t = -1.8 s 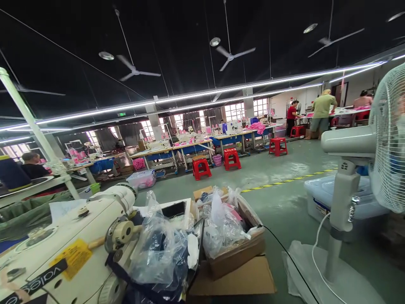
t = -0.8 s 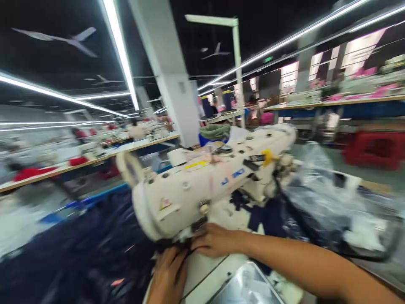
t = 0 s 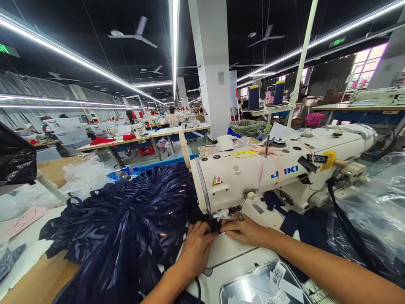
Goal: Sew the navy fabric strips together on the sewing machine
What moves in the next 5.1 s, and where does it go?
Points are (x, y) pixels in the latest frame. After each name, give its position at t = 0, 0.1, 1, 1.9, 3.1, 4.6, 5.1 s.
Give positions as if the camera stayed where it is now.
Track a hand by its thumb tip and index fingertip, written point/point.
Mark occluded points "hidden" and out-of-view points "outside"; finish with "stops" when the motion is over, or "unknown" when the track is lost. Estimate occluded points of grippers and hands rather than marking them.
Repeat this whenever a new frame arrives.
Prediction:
navy fabric piece with straps: (204, 223) (204, 223) (202, 222) (199, 217) (200, 220) (175, 282) (197, 253)
left hand: (208, 240)/(221, 236) (208, 241)/(221, 236) (206, 245)/(220, 237) (202, 232)/(214, 228) (203, 226)/(208, 223) (169, 303)/outside unknown

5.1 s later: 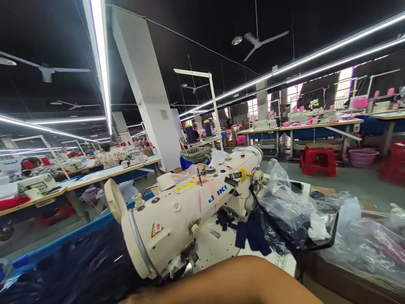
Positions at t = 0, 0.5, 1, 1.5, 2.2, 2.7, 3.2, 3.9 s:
navy fabric piece with straps: outside (175, 302) outside outside outside outside outside outside

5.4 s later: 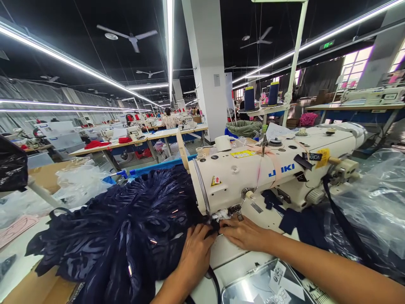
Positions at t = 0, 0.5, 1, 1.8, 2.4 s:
left hand: (205, 245)/(221, 236) (206, 246)/(220, 236) (202, 246)/(219, 235) (207, 234)/(205, 238) (205, 231)/(207, 225)
right hand: (227, 234)/(220, 235) (227, 236)/(220, 236) (225, 237)/(218, 234) (221, 218)/(218, 219) (223, 223)/(220, 227)

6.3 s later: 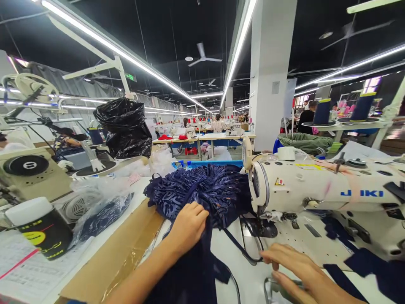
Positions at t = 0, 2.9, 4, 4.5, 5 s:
navy fabric piece with straps: (199, 253) (254, 219) (236, 229) stops
left hand: (205, 218)/(210, 220) (257, 239)/(272, 238) (258, 252)/(270, 253) (262, 246)/(273, 245) (262, 243)/(271, 239)
right hand: (271, 271)/(257, 257) (278, 237)/(279, 235) (273, 230)/(272, 234) (277, 237)/(266, 233) (278, 230)/(264, 226)

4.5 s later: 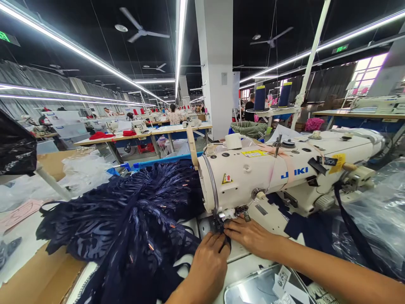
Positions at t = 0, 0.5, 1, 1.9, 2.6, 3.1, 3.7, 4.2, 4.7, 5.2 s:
navy fabric piece with straps: (193, 243) (193, 240) (193, 238) (191, 229) (192, 232) (194, 227) (193, 225) stops
left hand: (221, 256)/(231, 249) (221, 250)/(229, 240) (220, 243)/(228, 235) (213, 237)/(224, 233) (214, 245)/(222, 236) (211, 244)/(223, 237) (207, 242)/(223, 236) (203, 234)/(220, 228) (209, 231)/(210, 228) (208, 229)/(212, 221)
right hand: (234, 236)/(224, 236) (234, 228)/(221, 227) (235, 227)/(221, 226) (225, 233)/(222, 230) (233, 235)/(223, 235) (232, 235)/(225, 236) (230, 235)/(223, 234) (229, 229)/(222, 225) (226, 217)/(223, 223) (227, 221)/(223, 223)

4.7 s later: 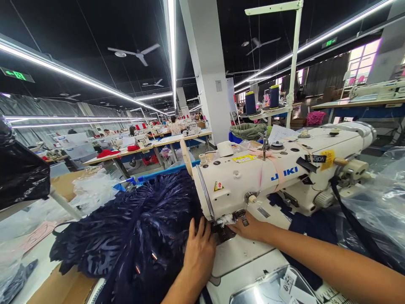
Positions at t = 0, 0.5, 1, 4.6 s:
navy fabric piece with straps: (196, 231) (195, 232) (195, 232) (222, 238)
left hand: (213, 239)/(213, 236) (212, 236)/(215, 228) (211, 234)/(215, 229) (231, 244)/(241, 251)
right hand: (228, 223)/(226, 229) (228, 227)/(225, 229) (227, 228)/(223, 230) (271, 204)/(269, 205)

